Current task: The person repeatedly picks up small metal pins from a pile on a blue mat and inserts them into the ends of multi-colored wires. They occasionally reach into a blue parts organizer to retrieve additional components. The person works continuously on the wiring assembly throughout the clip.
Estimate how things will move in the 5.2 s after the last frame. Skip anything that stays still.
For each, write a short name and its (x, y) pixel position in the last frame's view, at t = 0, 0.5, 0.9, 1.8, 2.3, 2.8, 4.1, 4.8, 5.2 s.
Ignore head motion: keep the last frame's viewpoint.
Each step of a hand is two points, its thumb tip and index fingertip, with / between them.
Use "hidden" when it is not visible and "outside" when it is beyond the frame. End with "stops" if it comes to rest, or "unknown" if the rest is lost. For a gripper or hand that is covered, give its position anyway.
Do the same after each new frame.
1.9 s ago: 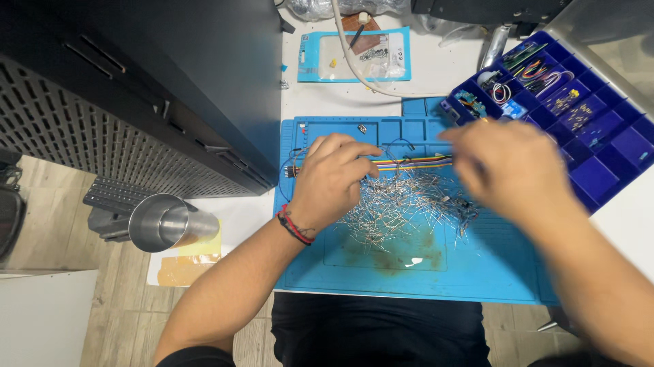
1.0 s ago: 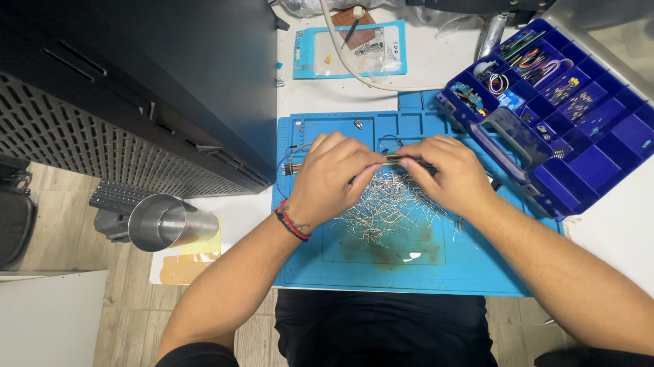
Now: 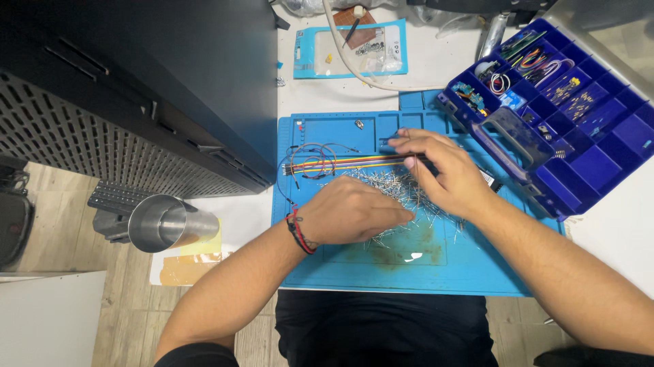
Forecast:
thin gray jumper wire: hidden hidden hidden (387, 169) (429, 171) (387, 167) (402, 182) (397, 174) (394, 168)
left hand: (397, 216)/(404, 219) (406, 224)/(404, 223) (403, 238)/(411, 232) (375, 154)/(379, 141) (409, 212)/(418, 209) (384, 163)/(389, 151) (399, 192)/(407, 181) (391, 175)/(394, 172) (388, 173)/(390, 169)
right hand: (407, 155)/(397, 151) (403, 156)/(393, 154) (411, 149)/(400, 145) (414, 233)/(408, 220) (449, 140)/(437, 140) (391, 193)/(395, 191) (404, 179)/(405, 178) (402, 174)/(415, 164) (398, 172)/(396, 160)

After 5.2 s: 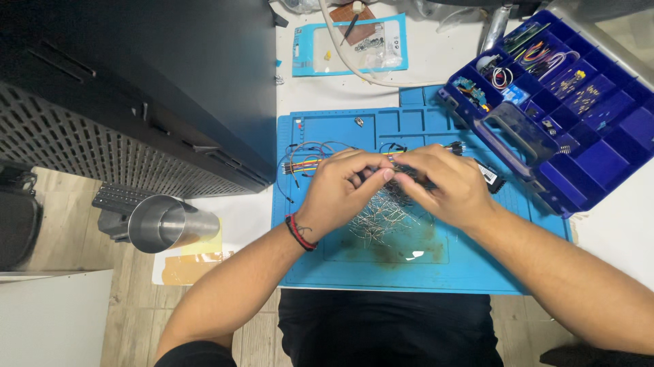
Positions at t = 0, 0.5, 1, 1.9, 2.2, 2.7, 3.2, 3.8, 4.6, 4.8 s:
thin gray jumper wire: (392, 166) (396, 164) (396, 168) (397, 169) (397, 168) (396, 168) (417, 159) (538, 69) hidden hidden
left hand: (387, 172)/(388, 168) (385, 167)/(388, 165) (387, 168)/(387, 165) (390, 173)/(391, 168) (386, 168)/(388, 166) (388, 172)/(390, 170) (395, 173)/(398, 158) (397, 179)/(393, 164) (394, 179)/(391, 170) (395, 181)/(392, 171)
right hand: (396, 170)/(394, 159) (405, 159)/(402, 155) (398, 176)/(395, 160) (407, 168)/(407, 148) (405, 173)/(400, 157) (401, 171)/(399, 165) (432, 149)/(426, 150) (548, 67)/(552, 58) (523, 78)/(520, 84) (513, 92)/(510, 88)

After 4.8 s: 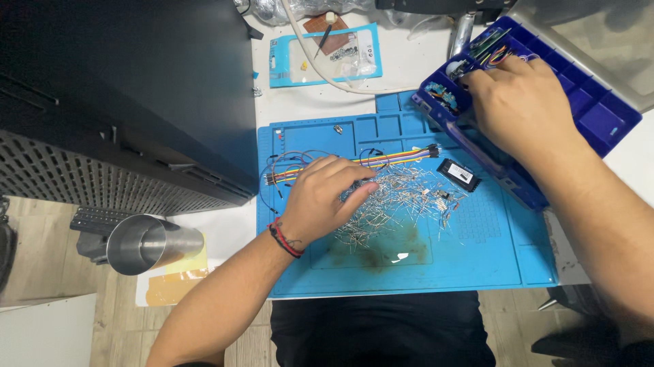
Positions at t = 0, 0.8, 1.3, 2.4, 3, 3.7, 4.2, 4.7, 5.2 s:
left hand: (375, 187)/(371, 178) (347, 178)/(353, 172) (312, 156)/(326, 148) (340, 174)/(340, 179) (361, 178)/(363, 178) (377, 190)/(379, 181) (369, 178)/(373, 176) stops
right hand: (482, 96)/(479, 91) (448, 120)/(461, 80) (362, 209)/(353, 179) (378, 175)/(370, 167) (375, 178)/(372, 176) (377, 179)/(381, 180) (379, 173)/(378, 171) stops

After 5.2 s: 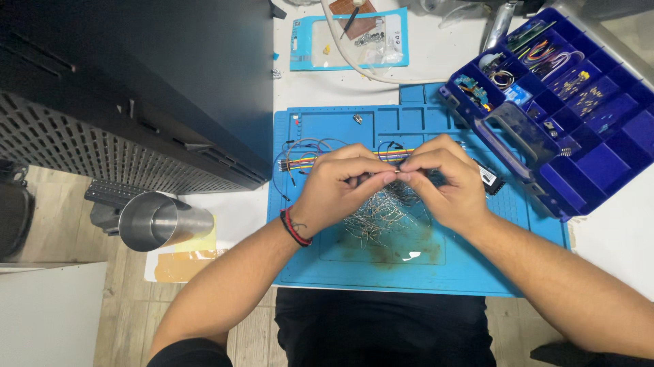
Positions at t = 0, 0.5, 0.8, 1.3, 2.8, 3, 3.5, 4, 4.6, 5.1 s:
left hand: (390, 175)/(394, 170) (392, 186)/(396, 180) (392, 185)/(394, 180) (387, 181)/(396, 178) (385, 175)/(396, 169) (389, 176)/(395, 170) (389, 176)/(394, 174) (380, 164)/(388, 162) (391, 171)/(393, 159) (365, 157)/(378, 146)
right hand: (400, 169)/(402, 165) (398, 178)/(396, 175) (400, 176)/(400, 170) (399, 177)/(396, 177) (399, 170)/(397, 172) (400, 169)/(397, 171) (387, 191)/(395, 148) (407, 167)/(421, 129) (573, 93)/(626, 45) (525, 116)/(566, 125)

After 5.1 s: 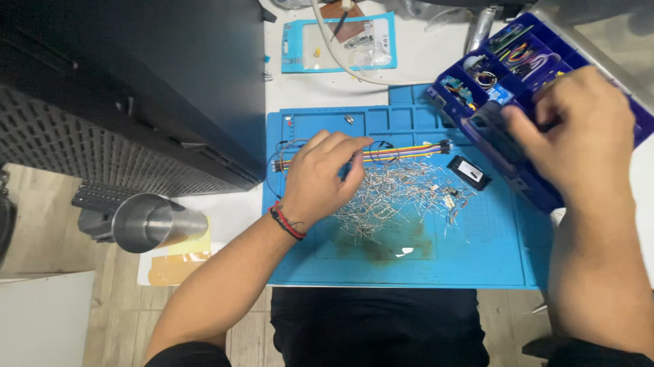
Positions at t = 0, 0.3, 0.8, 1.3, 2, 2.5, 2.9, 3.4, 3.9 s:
left hand: (359, 157)/(371, 146) (370, 180)/(366, 164) (371, 166)/(369, 166) (384, 176)/(391, 180) (388, 180)/(395, 175) stops
right hand: (509, 116)/(546, 124) (429, 171)/(448, 166) (407, 175)/(411, 165) (397, 177)/(394, 166) (401, 175)/(397, 177) (399, 175)/(394, 176) (398, 176)/(395, 176) (398, 175)/(396, 175) (402, 173)/(399, 177)

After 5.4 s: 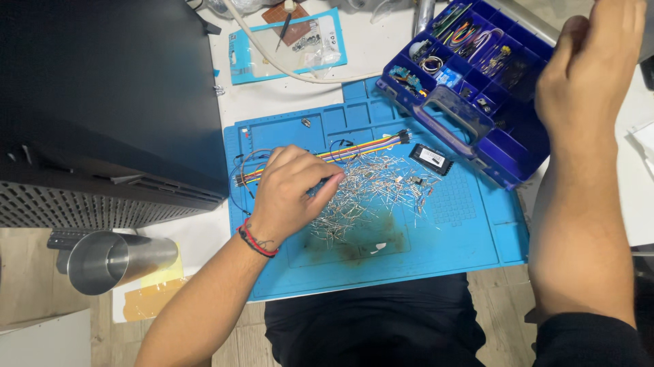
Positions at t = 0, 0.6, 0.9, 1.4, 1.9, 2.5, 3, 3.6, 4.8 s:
left hand: (340, 175)/(339, 178) (335, 173)/(335, 169) (329, 167)/(331, 159) (319, 165)/(325, 152) (313, 166)/(321, 160) (346, 191)/(354, 163) (352, 196)/(345, 165) (353, 202)/(349, 177) (309, 166)/(319, 150)
right hand: (579, 28)/(583, 8) (402, 141)/(405, 138) (408, 143)/(401, 142) (399, 131)/(395, 133) (401, 148)/(403, 152) (387, 155)/(388, 149) (371, 167)/(365, 163) (368, 165)/(367, 163) (395, 138)/(394, 126)

